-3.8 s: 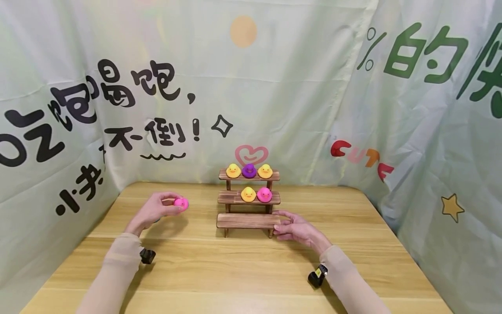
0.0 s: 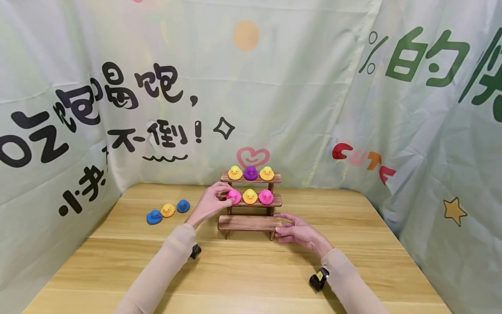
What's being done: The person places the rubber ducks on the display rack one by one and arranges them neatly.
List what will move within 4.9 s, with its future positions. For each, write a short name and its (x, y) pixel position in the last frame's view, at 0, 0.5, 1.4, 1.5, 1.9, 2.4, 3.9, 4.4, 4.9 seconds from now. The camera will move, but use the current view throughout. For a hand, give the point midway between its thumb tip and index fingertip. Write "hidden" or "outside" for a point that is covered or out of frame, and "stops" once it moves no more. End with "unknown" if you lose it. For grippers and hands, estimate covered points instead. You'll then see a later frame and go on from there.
left hand: (238, 197) (238, 197) (233, 193) (230, 193) (218, 194) (204, 195) (188, 205) (189, 204) (194, 200)

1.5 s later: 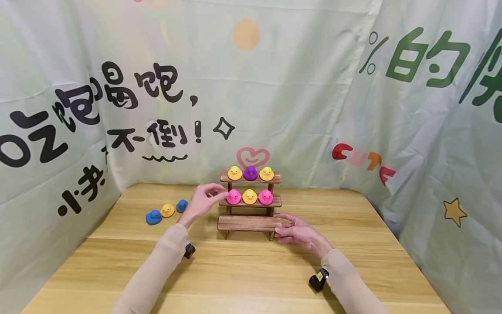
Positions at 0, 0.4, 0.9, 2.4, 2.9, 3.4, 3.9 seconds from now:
blue rubber duck: (181, 206) (181, 206) (181, 206) (183, 206) (184, 205) (189, 200) (194, 202)
left hand: (230, 193) (218, 194) (203, 195) (188, 205) (189, 204) (194, 201) (200, 204)

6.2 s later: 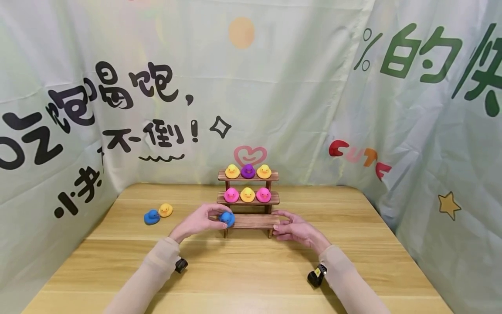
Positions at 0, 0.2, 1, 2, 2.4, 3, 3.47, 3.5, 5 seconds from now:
blue rubber duck: (227, 219) (232, 219) (245, 219) (258, 218) (263, 219) stops
left hand: (234, 222) (239, 221) (252, 221) (265, 219) (270, 219) (271, 220) (270, 221) (270, 221) (261, 221)

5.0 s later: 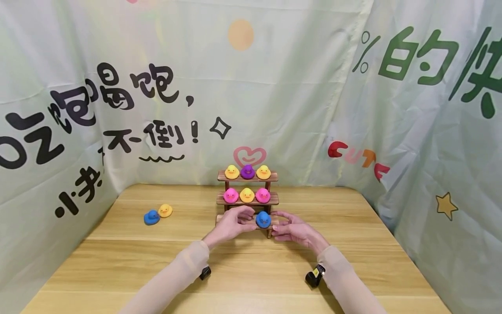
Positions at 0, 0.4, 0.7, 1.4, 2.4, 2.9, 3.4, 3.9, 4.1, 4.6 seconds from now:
left hand: (260, 221) (245, 223) (237, 222) (211, 213) (174, 202) (168, 204) (168, 208) (169, 210) stops

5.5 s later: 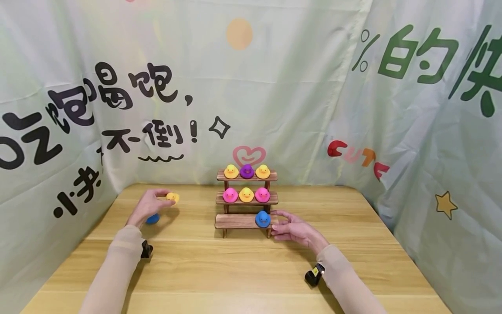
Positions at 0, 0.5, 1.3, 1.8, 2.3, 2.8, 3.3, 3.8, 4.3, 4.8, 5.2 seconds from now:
yellow rubber duck: (173, 199) (182, 200) (194, 203) (201, 208) (211, 213) (220, 216) (224, 218) (232, 220) (242, 220) (246, 219) (246, 219)
left hand: (177, 198) (186, 200) (199, 203) (206, 208) (217, 213) (226, 217) (230, 219) (238, 222) (248, 222) (252, 220) (252, 220)

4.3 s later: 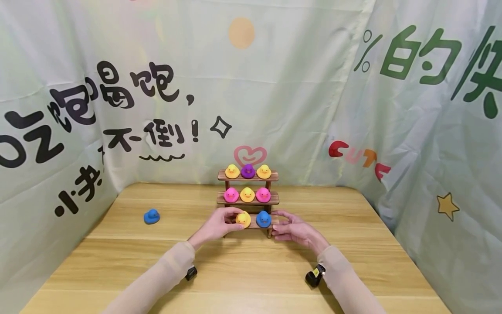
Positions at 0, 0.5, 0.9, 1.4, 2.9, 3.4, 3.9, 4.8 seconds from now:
left hand: (249, 222) (253, 220) (253, 220) (249, 221) (189, 209) (170, 207) (159, 209) (157, 215)

